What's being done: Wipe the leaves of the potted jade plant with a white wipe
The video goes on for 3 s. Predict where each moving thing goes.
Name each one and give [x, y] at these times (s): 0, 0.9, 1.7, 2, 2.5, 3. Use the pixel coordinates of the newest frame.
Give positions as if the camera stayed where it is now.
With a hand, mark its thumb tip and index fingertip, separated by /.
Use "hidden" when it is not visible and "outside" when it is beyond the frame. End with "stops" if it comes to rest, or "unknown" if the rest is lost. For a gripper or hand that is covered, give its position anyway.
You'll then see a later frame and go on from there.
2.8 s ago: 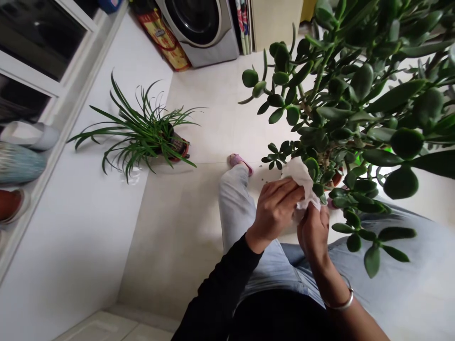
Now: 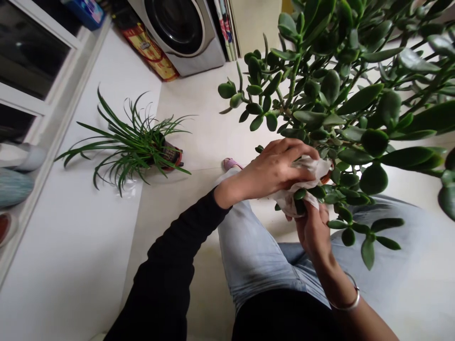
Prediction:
white wipe: [302, 186] [289, 173] [310, 181] [310, 187] [306, 193] [291, 177]
left hand: [302, 179]/[314, 184] [293, 148]/[294, 153] [322, 172]/[320, 169] [312, 185]/[322, 178] [314, 179]/[319, 181] [301, 156]/[293, 158]

